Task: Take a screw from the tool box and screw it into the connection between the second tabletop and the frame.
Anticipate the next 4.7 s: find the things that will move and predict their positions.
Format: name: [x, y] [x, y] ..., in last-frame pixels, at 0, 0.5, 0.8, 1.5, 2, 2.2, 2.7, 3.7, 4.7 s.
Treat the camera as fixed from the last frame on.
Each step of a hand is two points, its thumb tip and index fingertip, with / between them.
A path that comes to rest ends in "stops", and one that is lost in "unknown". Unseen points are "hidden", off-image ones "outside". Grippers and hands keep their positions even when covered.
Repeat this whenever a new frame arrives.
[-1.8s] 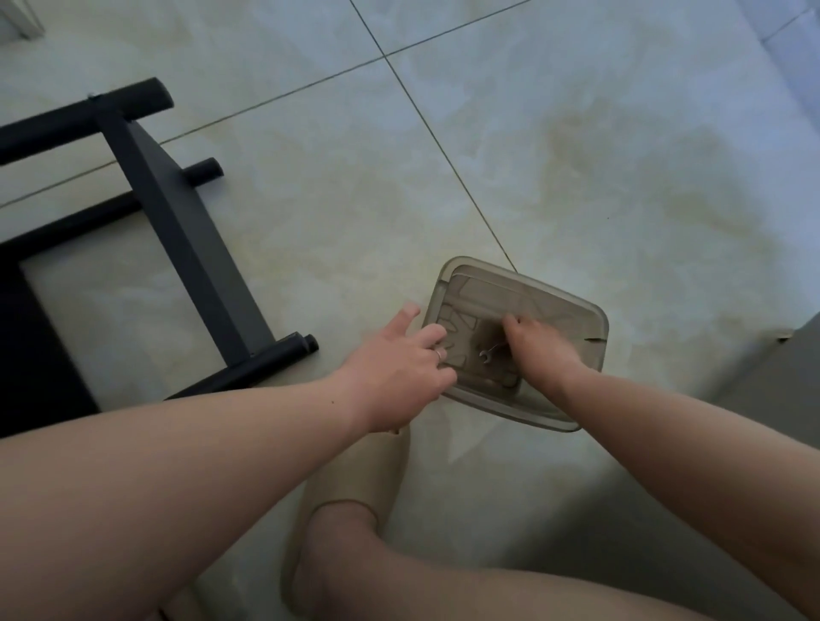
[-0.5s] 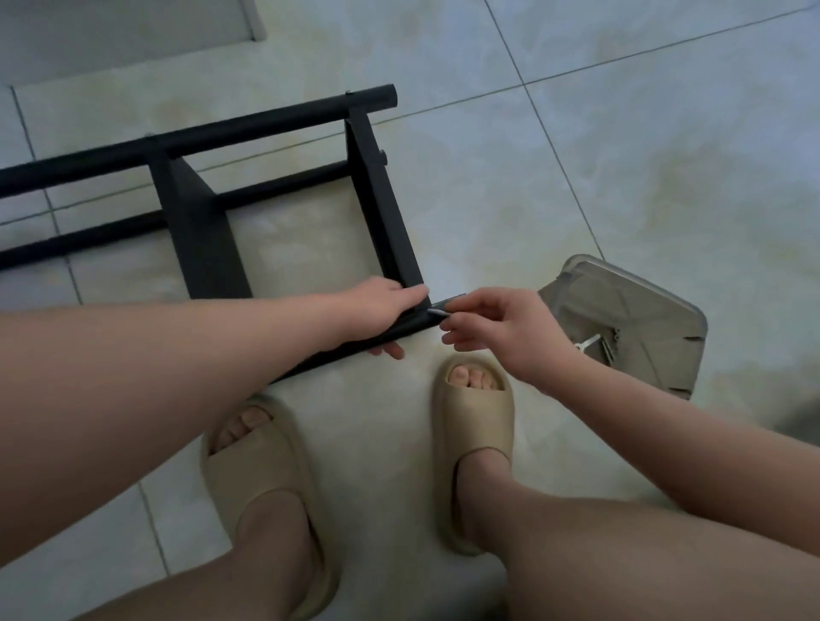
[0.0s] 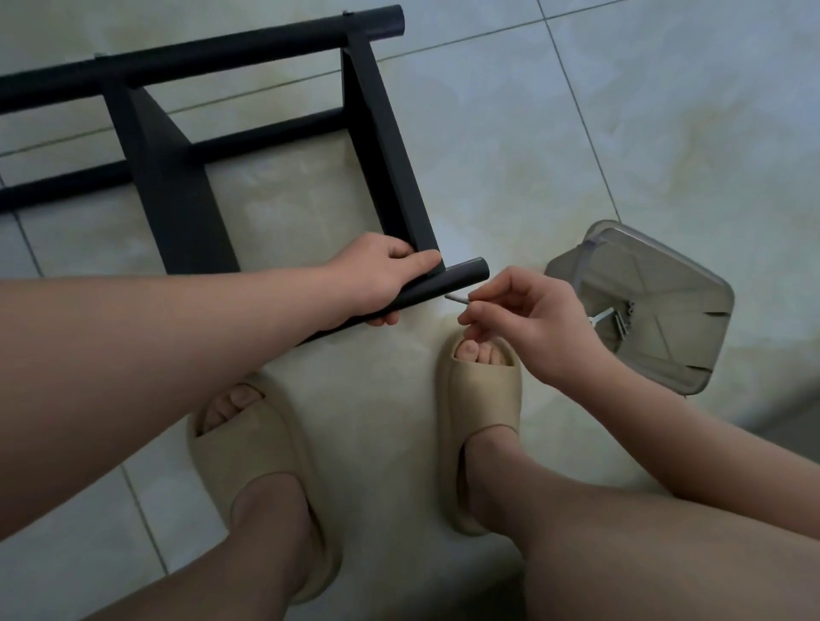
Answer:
black metal shelf rack: [179, 218] [178, 218] [177, 217] [176, 221] [176, 218] [166, 208] [139, 191] [286, 212] [286, 212]
silver screw: [457, 298] [458, 295] [452, 297] hidden hidden hidden [407, 253] stops
left hand: [439, 252]/[421, 280] [440, 252]/[424, 282] [440, 251]/[427, 280] [440, 251]/[426, 280] [439, 248]/[419, 284] [431, 238]/[411, 276] [394, 165]/[365, 177] [567, 329]/[572, 332] [555, 317]/[565, 330]
right hand: [473, 311]/[477, 308] [470, 316]/[476, 313] [464, 319]/[469, 316] [440, 300]/[453, 304] [442, 287]/[468, 291] [434, 270]/[469, 276] [457, 277]/[468, 265] [634, 316]/[616, 319] [620, 305]/[619, 307]

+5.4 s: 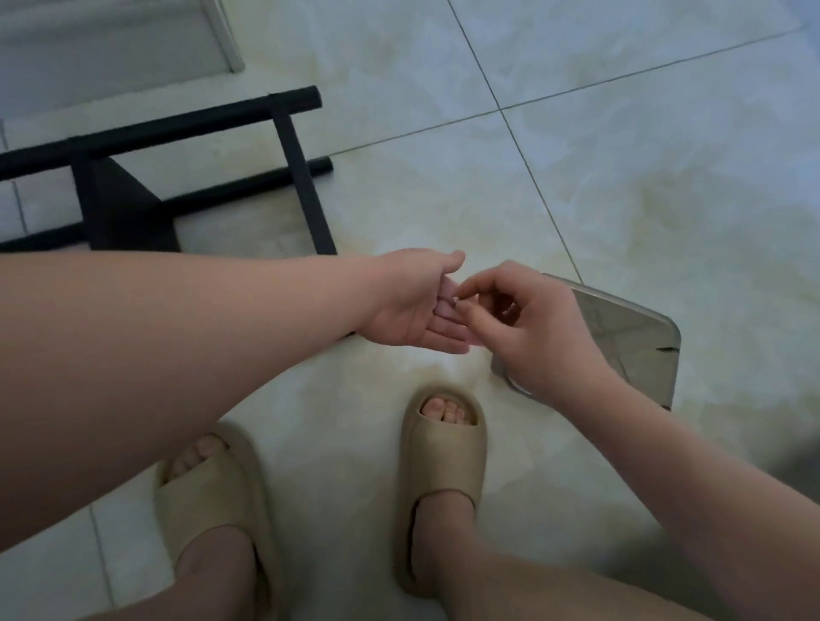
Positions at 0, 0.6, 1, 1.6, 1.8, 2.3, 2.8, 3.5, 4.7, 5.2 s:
black metal shelf rack: [128, 224] [128, 224] [122, 254] [124, 255] [124, 253] [123, 254] stops
left hand: [463, 256]/[487, 314] [271, 274]/[305, 265] [322, 285]/[333, 287] [325, 305]/[338, 305] [324, 302]/[338, 300] [327, 297]/[340, 296] [331, 302]/[334, 297] [335, 301]/[342, 296] [332, 302]/[331, 297] [337, 296]/[345, 295]
right hand: [464, 310]/[457, 304] [336, 329]/[331, 240] [317, 335]/[307, 230] [314, 336]/[304, 217] [313, 332]/[301, 216] [311, 328]/[301, 217] stops

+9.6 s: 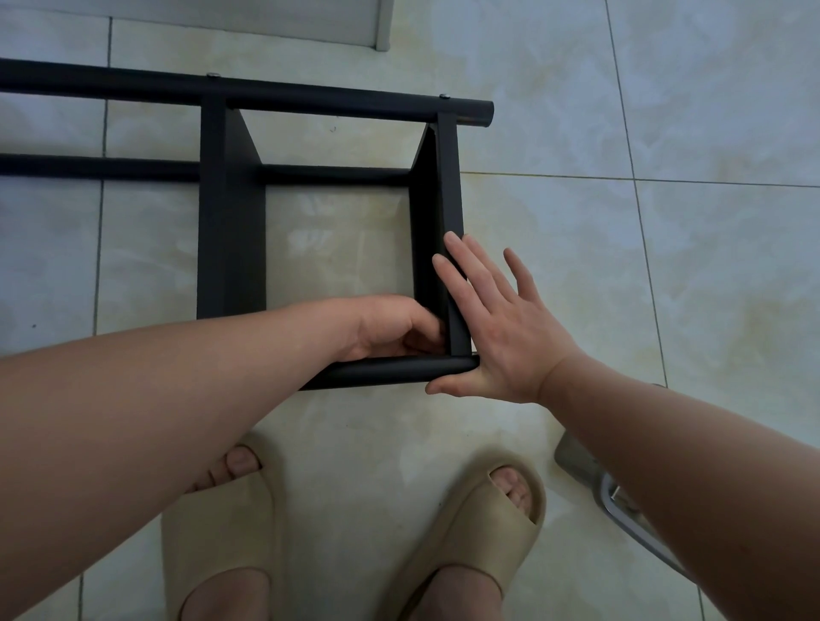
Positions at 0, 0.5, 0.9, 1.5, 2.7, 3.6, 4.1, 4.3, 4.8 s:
right hand: [421, 381]/[444, 254] [422, 380]/[443, 253] [421, 381]/[444, 254] [422, 381]/[444, 255] [422, 381]/[443, 255] [442, 389]/[443, 258] [439, 384]/[443, 261] stops

